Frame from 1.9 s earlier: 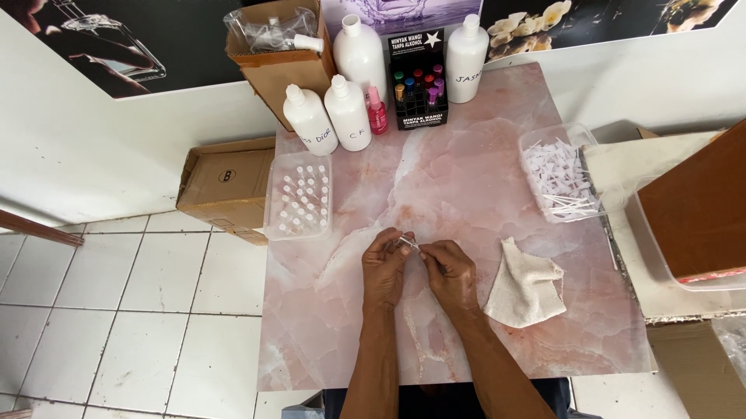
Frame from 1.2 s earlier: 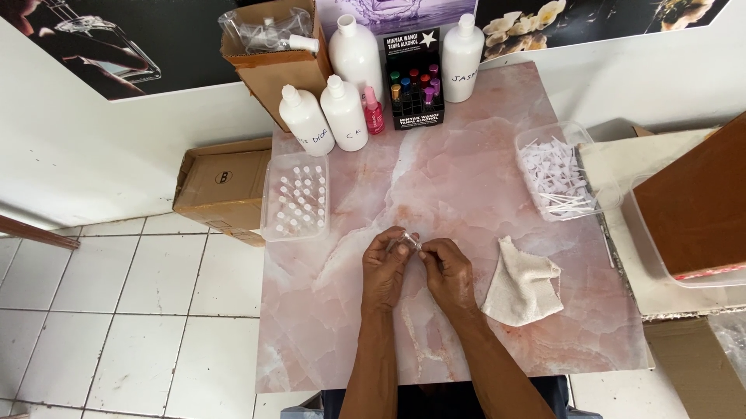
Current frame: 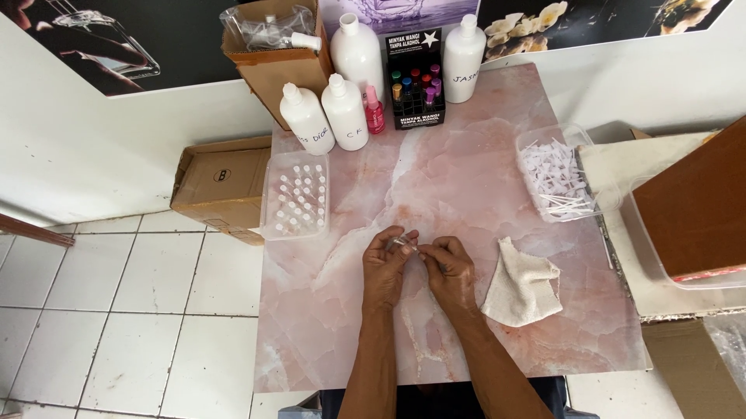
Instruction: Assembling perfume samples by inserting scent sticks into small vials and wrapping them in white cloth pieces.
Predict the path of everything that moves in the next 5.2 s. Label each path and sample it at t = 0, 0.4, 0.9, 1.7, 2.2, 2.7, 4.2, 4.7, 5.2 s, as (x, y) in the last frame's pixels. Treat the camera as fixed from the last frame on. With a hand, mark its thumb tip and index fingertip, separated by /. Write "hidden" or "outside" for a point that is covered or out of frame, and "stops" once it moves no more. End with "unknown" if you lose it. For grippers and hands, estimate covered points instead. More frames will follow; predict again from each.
left hand: (412, 245)/(402, 231) (405, 242)/(403, 229) (405, 244)/(391, 233) (401, 244)/(386, 234) (405, 245)/(398, 230) (395, 239)/(393, 227) (405, 243)/(394, 235) (410, 244)/(394, 237) (399, 240)/(391, 233)
right hand: (424, 251)/(417, 248) (423, 250)/(416, 249) (424, 250)/(417, 248) (412, 260)/(405, 254) (419, 254)/(410, 250) (428, 249)/(420, 248) (421, 252)/(414, 249) stops

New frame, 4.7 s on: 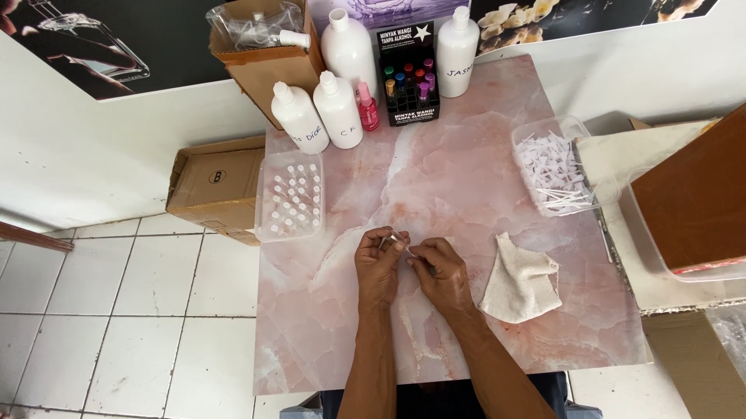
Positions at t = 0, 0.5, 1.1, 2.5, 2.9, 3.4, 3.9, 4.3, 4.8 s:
thin white swab stick: (407, 248) (406, 243) (406, 244) (403, 245) (408, 247) (409, 244) (410, 241) (412, 238) (424, 235)
left hand: (405, 242)/(389, 235) (394, 238)/(385, 231) (402, 241)/(393, 231) (394, 237)/(387, 226) (403, 238)/(400, 221) (404, 242)/(397, 224) (401, 242)/(390, 227) (404, 242)/(392, 227) (414, 246)/(407, 231)
right hand: (411, 255)/(409, 250) (414, 253)/(409, 249) (419, 250)/(412, 247) (412, 256)/(408, 248) (415, 251)/(410, 248) (424, 248)/(415, 247) (423, 247)/(418, 246) (427, 242)/(422, 240) (444, 233)/(441, 227)

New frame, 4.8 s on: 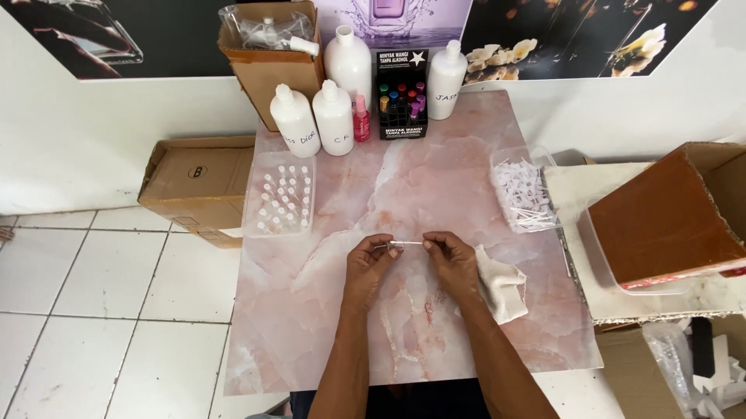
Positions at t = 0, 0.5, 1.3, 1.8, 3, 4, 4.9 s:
right hand: (426, 241)/(424, 236) (418, 253)/(415, 249) (426, 251)/(424, 248) (414, 258)/(412, 256) (429, 242)/(422, 246) (425, 250)/(417, 251) (438, 254)/(425, 255)

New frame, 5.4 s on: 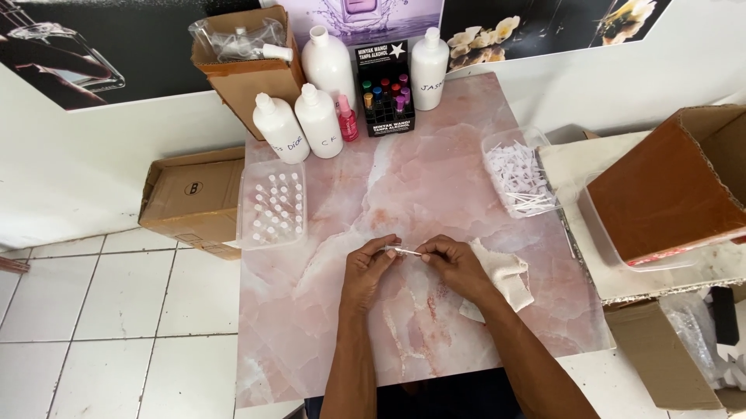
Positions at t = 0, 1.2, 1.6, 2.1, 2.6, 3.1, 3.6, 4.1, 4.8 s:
small clear glass vial: (388, 249) (389, 255) (392, 254) (390, 249) (372, 243) (381, 247) stops
thin white swab stick: (408, 251) (406, 256) (409, 254) (408, 252) (427, 248) (418, 240) (408, 249) (399, 249) (396, 250)
left hand: (397, 252)/(397, 237) (394, 251)/(397, 251) (397, 252)/(402, 245) (398, 254)/(395, 240) (377, 247)/(370, 235) (386, 250)/(379, 240) stops
right hand: (423, 258)/(416, 254) (422, 255)/(412, 255) (424, 252)/(414, 254) (426, 255)/(415, 257) (429, 256)/(424, 251) (405, 245)/(408, 239) (400, 253)/(400, 245) (411, 259)/(400, 250) (413, 252)/(404, 253)

